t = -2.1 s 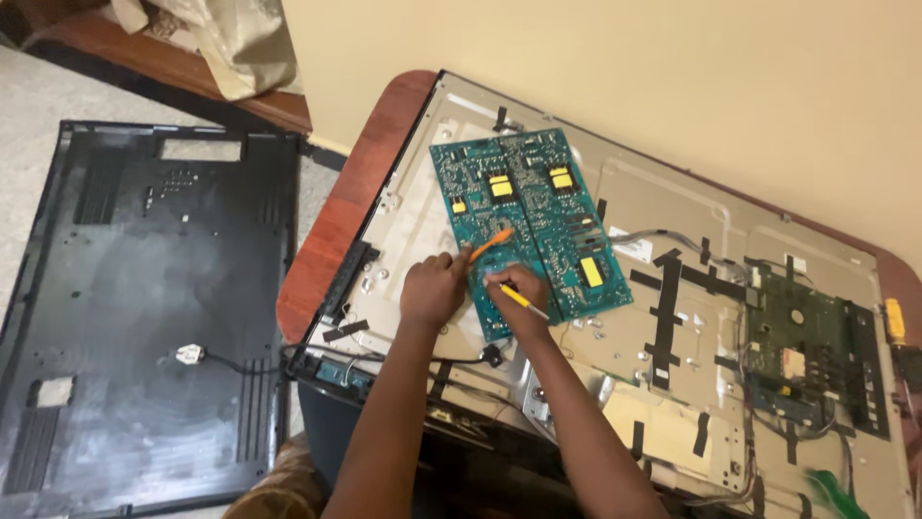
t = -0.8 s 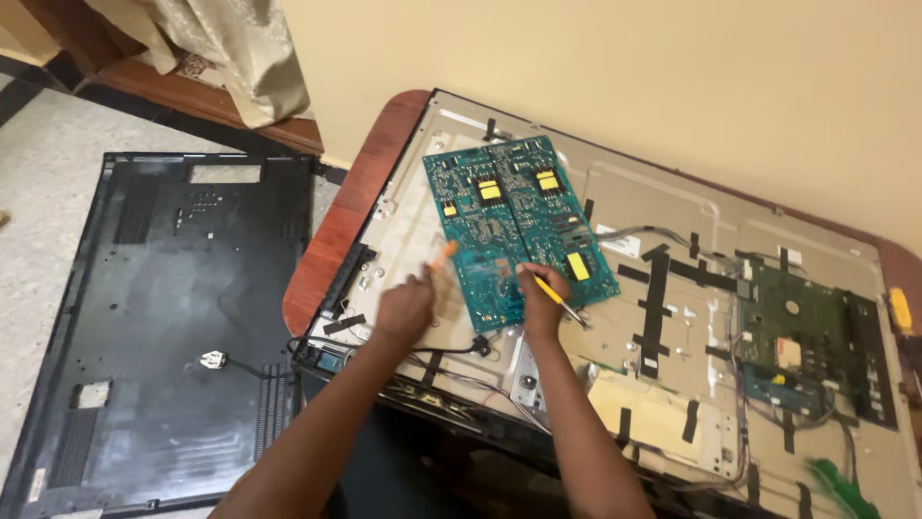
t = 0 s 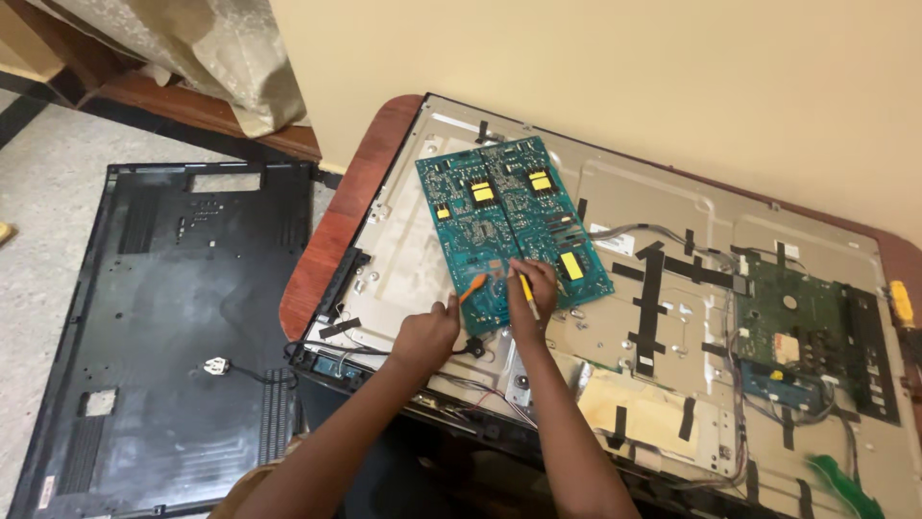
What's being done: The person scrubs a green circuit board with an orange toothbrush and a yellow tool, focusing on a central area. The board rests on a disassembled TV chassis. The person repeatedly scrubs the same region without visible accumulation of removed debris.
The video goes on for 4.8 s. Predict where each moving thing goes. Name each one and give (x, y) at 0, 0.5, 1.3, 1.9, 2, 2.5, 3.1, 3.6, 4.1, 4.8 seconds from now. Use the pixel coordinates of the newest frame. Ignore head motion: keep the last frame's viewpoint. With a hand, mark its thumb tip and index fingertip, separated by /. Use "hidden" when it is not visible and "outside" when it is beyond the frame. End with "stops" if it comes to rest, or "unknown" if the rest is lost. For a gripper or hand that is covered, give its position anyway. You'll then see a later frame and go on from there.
orange toothbrush: (461, 298) (432, 251) stops
yellow-handled screwdriver: (526, 290) (505, 301) (496, 297) (491, 299) (491, 295) (490, 299) (489, 302) (489, 302) (486, 299) (511, 285)
left hand: (440, 325)/(448, 291) (421, 291)/(420, 256) (426, 285)/(425, 249) (428, 277)/(425, 246) stops
right hand: (514, 272)/(516, 262) (487, 285)/(487, 281) (481, 281)/(486, 277) stops

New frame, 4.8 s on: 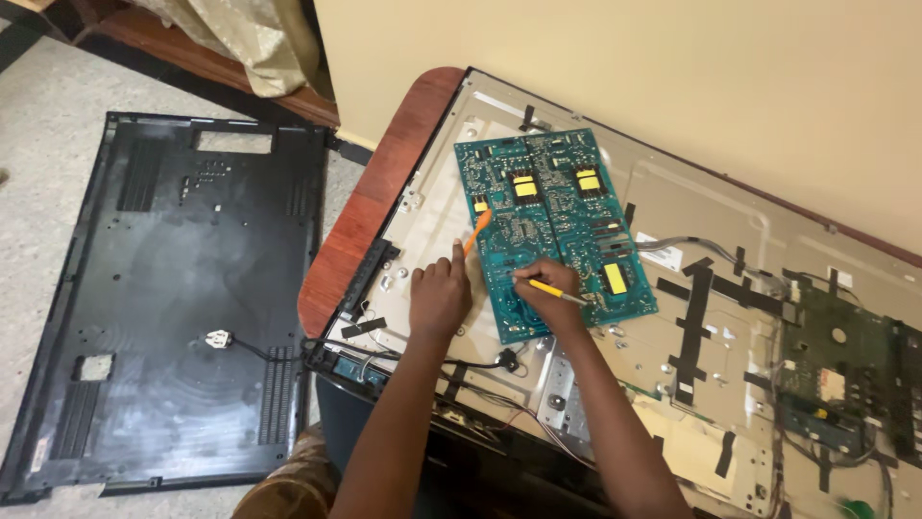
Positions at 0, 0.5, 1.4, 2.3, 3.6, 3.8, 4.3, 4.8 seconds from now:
orange toothbrush: (470, 242) (471, 244) (470, 240) (500, 351) (469, 298) (465, 238) (480, 227) (483, 227)
yellow-handled screwdriver: (549, 290) (548, 288) (547, 285) (596, 343) (584, 346) (555, 301) (538, 299) (534, 303)
left hand: (459, 273)/(455, 242) (461, 273)/(457, 242) (461, 268)/(459, 238) (499, 382)/(494, 343) (470, 340)/(461, 298) (462, 278)/(451, 237) (483, 258)/(468, 225) (485, 260)/(471, 226)
right hand: (516, 280)/(518, 276) (515, 280)/(518, 277) (512, 278)/(515, 276) (556, 318)/(551, 310) (548, 309)/(548, 304) (530, 281)/(533, 275) (516, 278)/(519, 272) (511, 282)/(515, 277)

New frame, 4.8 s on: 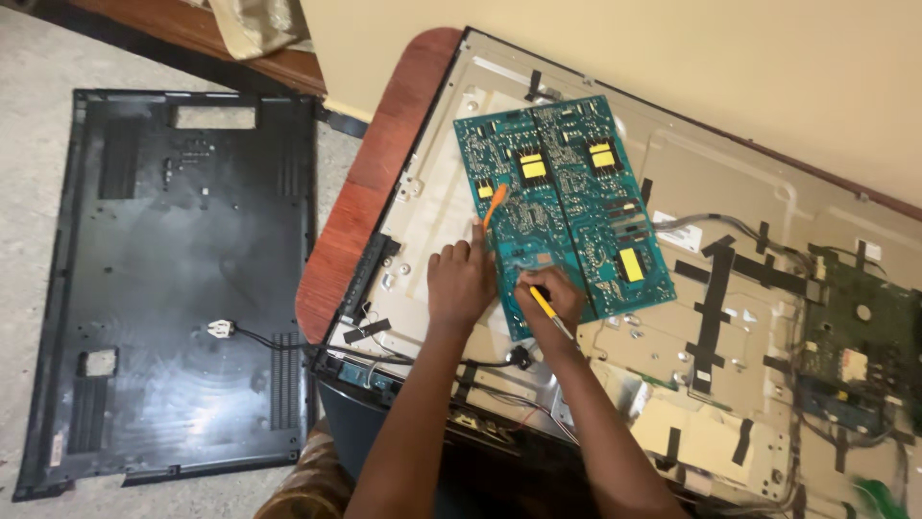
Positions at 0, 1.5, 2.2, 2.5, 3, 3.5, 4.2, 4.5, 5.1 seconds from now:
yellow-handled screwdriver: (545, 304) (536, 306) (538, 298) (535, 299) (536, 305) (543, 301) (562, 275) stops

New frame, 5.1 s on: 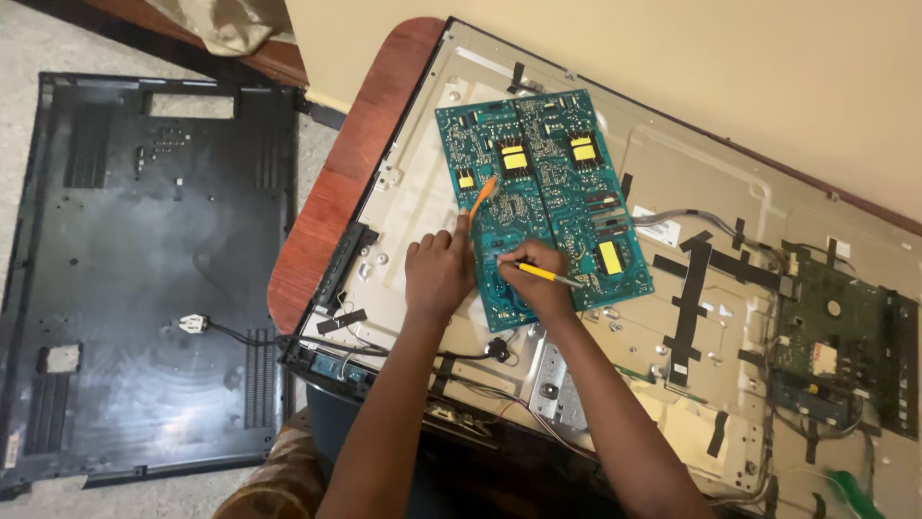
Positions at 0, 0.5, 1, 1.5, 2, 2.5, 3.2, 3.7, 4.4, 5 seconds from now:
orange toothbrush: (473, 212) (473, 207) (475, 261) (489, 291) (478, 289) (449, 204) (466, 215) (472, 260) (473, 233) (473, 235)
yellow-handled screwdriver: (540, 272) (537, 271) (569, 273) (565, 270) (566, 272) (549, 268) (535, 274) (537, 276) stops
left hand: (467, 247)/(462, 212) (466, 249)/(462, 212) (441, 297)/(468, 257) (455, 323)/(483, 283) (446, 314)/(471, 279) (439, 248)/(439, 205) (474, 255)/(459, 213) (457, 302)/(456, 264) (468, 251)/(458, 255) (468, 252)/(459, 254)
right hand: (498, 264)/(502, 261) (500, 265)/(505, 261) (536, 244)/(542, 242) (532, 248)/(535, 246) (529, 251)/(534, 248) (511, 260)/(510, 252) (501, 263)/(505, 260) stops

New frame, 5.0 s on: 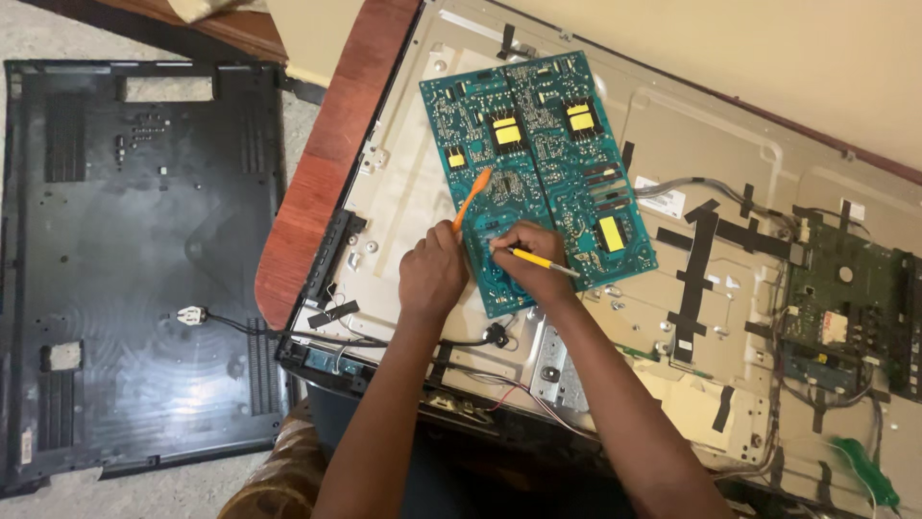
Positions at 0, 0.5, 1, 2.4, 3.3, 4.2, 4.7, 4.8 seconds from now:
yellow-handled screwdriver: (534, 259) (536, 254) (536, 258) (535, 258) (554, 252) (519, 281) stops
right hand: (494, 249)/(497, 248) (497, 246)/(500, 243) (499, 243)/(504, 240) (499, 244)/(503, 242) (508, 237)/(512, 230) (501, 249)/(508, 244) stops

